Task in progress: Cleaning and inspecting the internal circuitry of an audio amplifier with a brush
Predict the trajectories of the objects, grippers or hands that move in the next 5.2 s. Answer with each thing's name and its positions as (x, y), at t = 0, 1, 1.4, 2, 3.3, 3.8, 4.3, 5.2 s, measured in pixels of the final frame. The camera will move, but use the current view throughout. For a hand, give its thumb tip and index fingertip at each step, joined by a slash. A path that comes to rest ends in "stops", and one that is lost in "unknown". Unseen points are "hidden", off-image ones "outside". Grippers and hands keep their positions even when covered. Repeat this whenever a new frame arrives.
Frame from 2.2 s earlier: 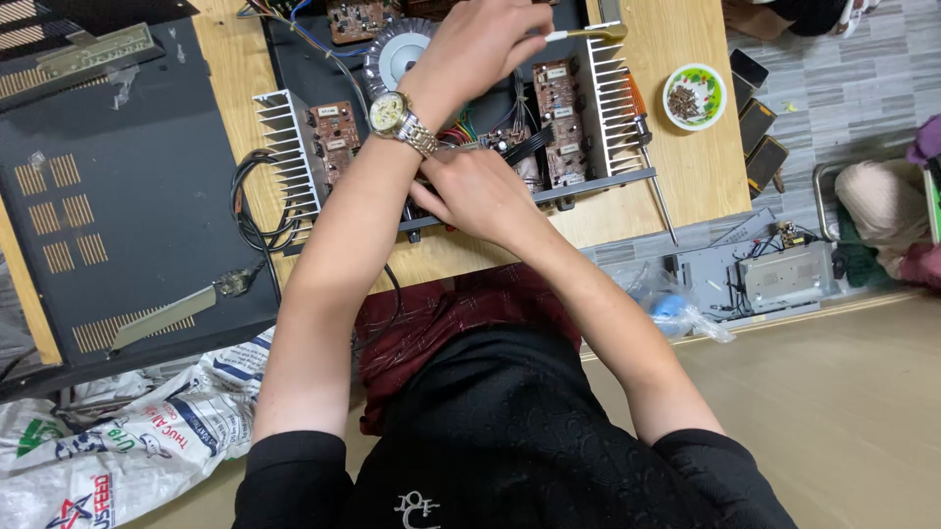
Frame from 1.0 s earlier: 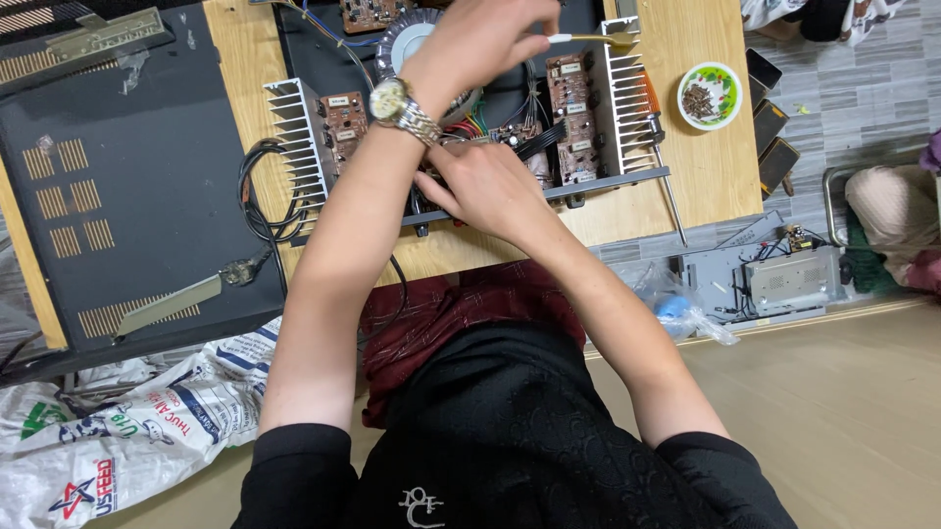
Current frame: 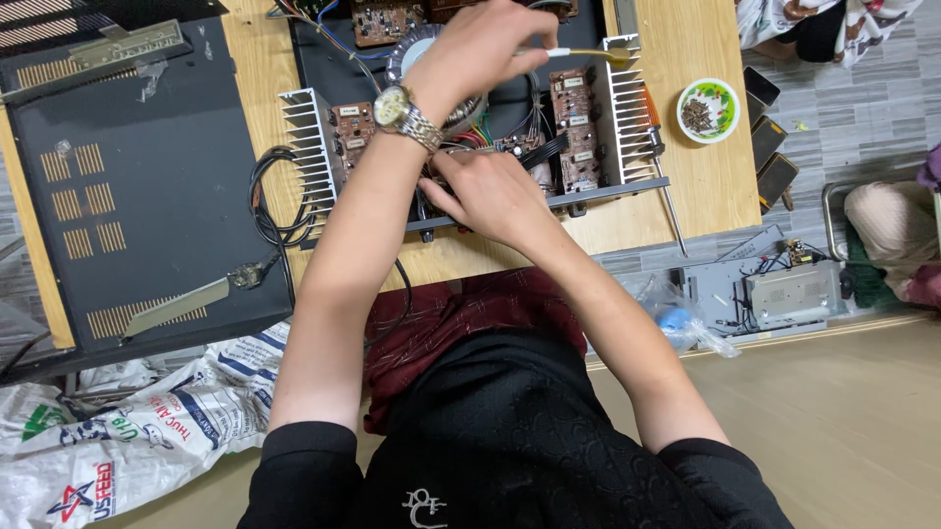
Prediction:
white and yellow toothbrush: (573, 51) (568, 48) (566, 63) (578, 69) (580, 46) (579, 78) (567, 78) (582, 82)
left hand: (543, 59)/(542, 48) (537, 52)/(540, 48) (545, 64)/(536, 67) (555, 75)/(546, 76) (558, 42)/(552, 82) (555, 73)/(530, 91) (549, 74)/(531, 102) (562, 85)/(532, 110)

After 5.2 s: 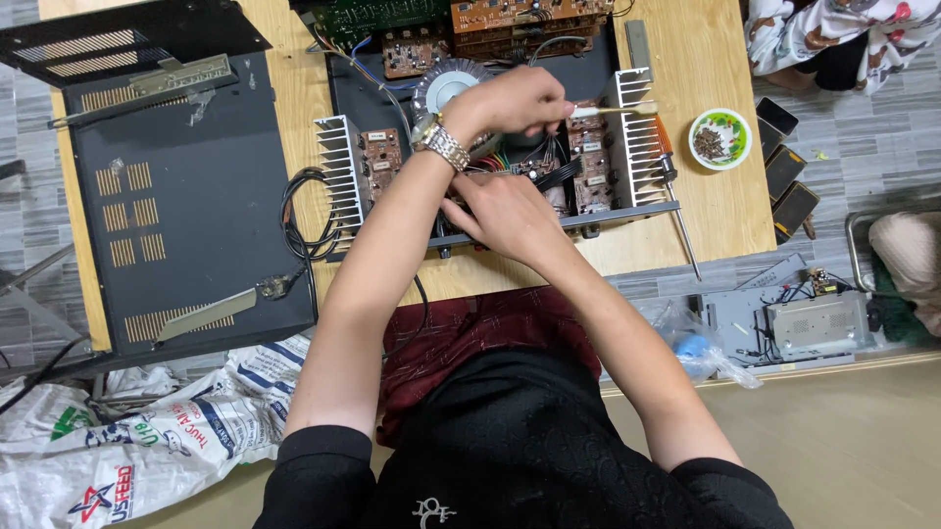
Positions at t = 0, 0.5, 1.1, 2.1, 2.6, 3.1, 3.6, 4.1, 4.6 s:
left hand: (577, 113)/(547, 135) (577, 115)/(554, 128) (558, 114)/(526, 127) (573, 126)/(551, 132) (579, 130)/(558, 135) (577, 127)/(551, 135) (573, 117)/(541, 127) (565, 118)/(535, 125) (565, 117)/(539, 118)

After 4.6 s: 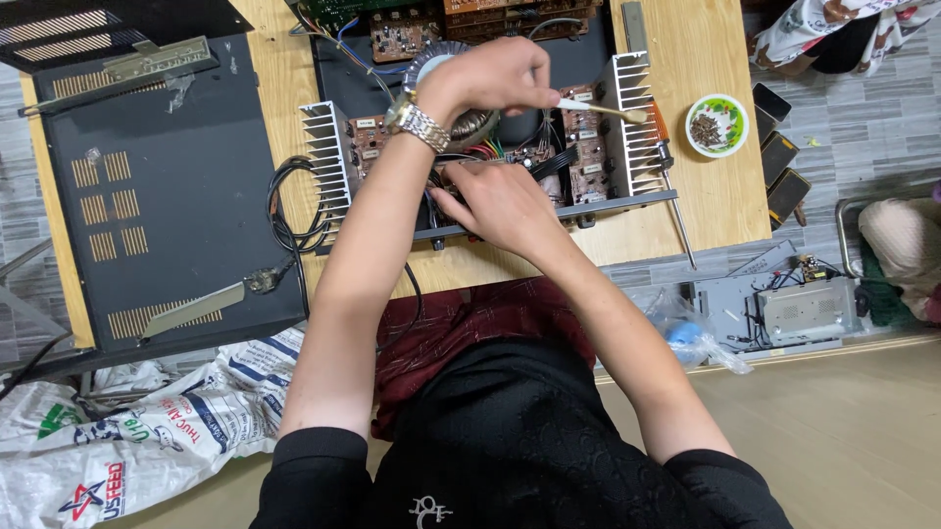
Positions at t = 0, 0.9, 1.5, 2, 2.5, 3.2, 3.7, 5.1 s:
white and yellow toothbrush: (585, 106) (600, 106) (580, 104) (576, 101) (588, 103) (593, 101) (540, 92) (583, 131)
left hand: (562, 104)/(535, 105) (574, 105)/(549, 105) (552, 99)/(526, 97) (549, 95)/(521, 94) (561, 100)/(532, 102) (565, 96)/(528, 96) (501, 99)/(480, 118) (515, 159)/(530, 139)
right hand: (437, 193)/(458, 183) (439, 193)/(467, 188) (437, 193)/(461, 185) (436, 192)/(460, 185) (437, 193)/(461, 184) (438, 192)/(461, 182) (453, 190)/(454, 186) (561, 145)/(554, 132)

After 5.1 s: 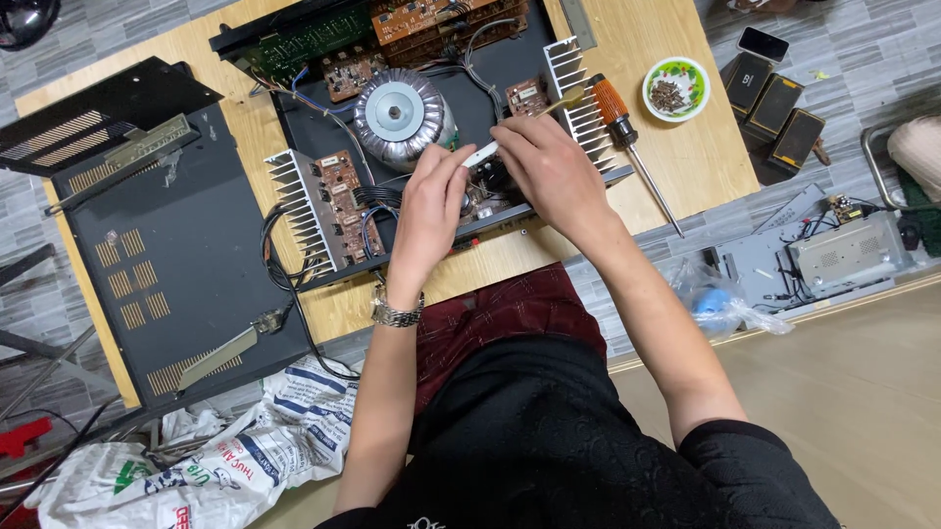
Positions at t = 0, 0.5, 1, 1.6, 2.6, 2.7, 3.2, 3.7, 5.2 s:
left hand: (461, 168)/(474, 145) (471, 172)/(478, 152) (452, 178)/(455, 164) stops
right hand: (502, 146)/(493, 135) (490, 153)/(486, 145) (504, 145)/(499, 133) (484, 154)/(483, 146) (485, 159)/(482, 151) (491, 144)/(488, 137) (497, 139)/(493, 128) (488, 159)/(484, 150) (488, 148)/(493, 142)

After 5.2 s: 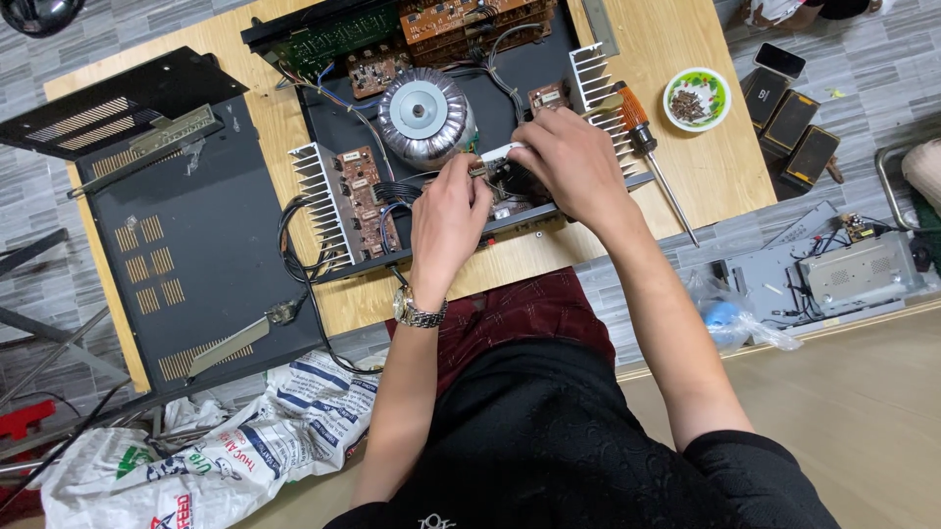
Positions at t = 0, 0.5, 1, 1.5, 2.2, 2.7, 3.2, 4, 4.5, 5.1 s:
white and yellow toothbrush: (544, 132) (544, 130) (535, 148) (541, 142) (549, 132) (544, 143) (558, 132) (552, 134) (572, 124) (551, 127)
left hand: (475, 182)/(478, 164) (476, 182)/(479, 165) (477, 186)/(481, 167) (470, 181)/(480, 167) (472, 182)/(480, 168) (492, 179)/(498, 164) (504, 167)/(513, 147) (480, 168)/(521, 149) (496, 153)/(550, 127) (474, 157)/(527, 134)
right hand: (512, 150)/(517, 145) (509, 150)/(514, 143) (501, 173)/(508, 164) (506, 162)/(512, 152) (512, 149)/(517, 140) (503, 170)/(507, 150) (505, 191)/(536, 194) (500, 195)/(528, 190) stops

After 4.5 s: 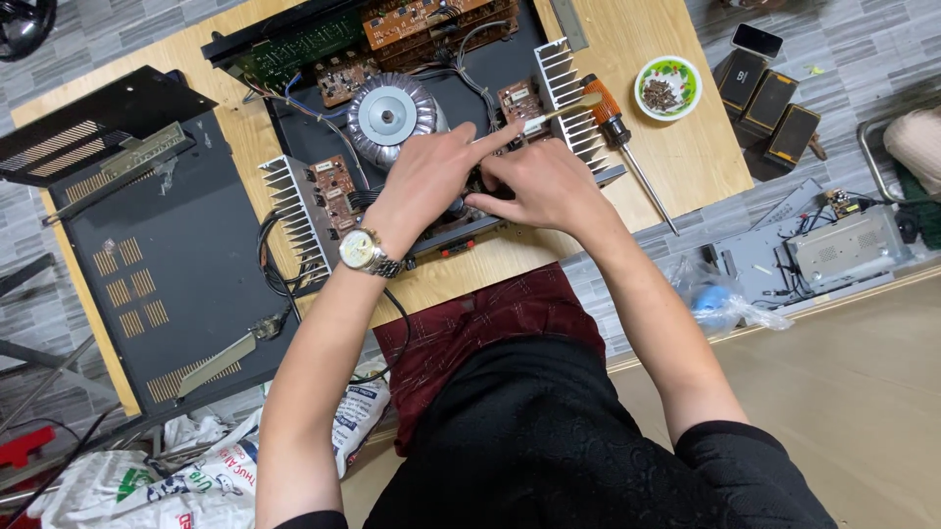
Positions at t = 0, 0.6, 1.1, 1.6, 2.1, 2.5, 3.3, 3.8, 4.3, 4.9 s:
white and yellow toothbrush: (540, 121) (518, 125) (514, 127) (532, 118) (536, 117) (506, 132) (506, 138) (540, 127) (524, 132) (524, 130)
left hand: (466, 154)/(518, 124) (444, 160)/(496, 133) (440, 160)/(491, 132) (456, 156)/(508, 126) (464, 150)/(512, 124) (436, 164)/(483, 140) (444, 171)/(481, 147) (474, 157)/(510, 138) (464, 166)/(493, 151) (463, 169)/(491, 151)

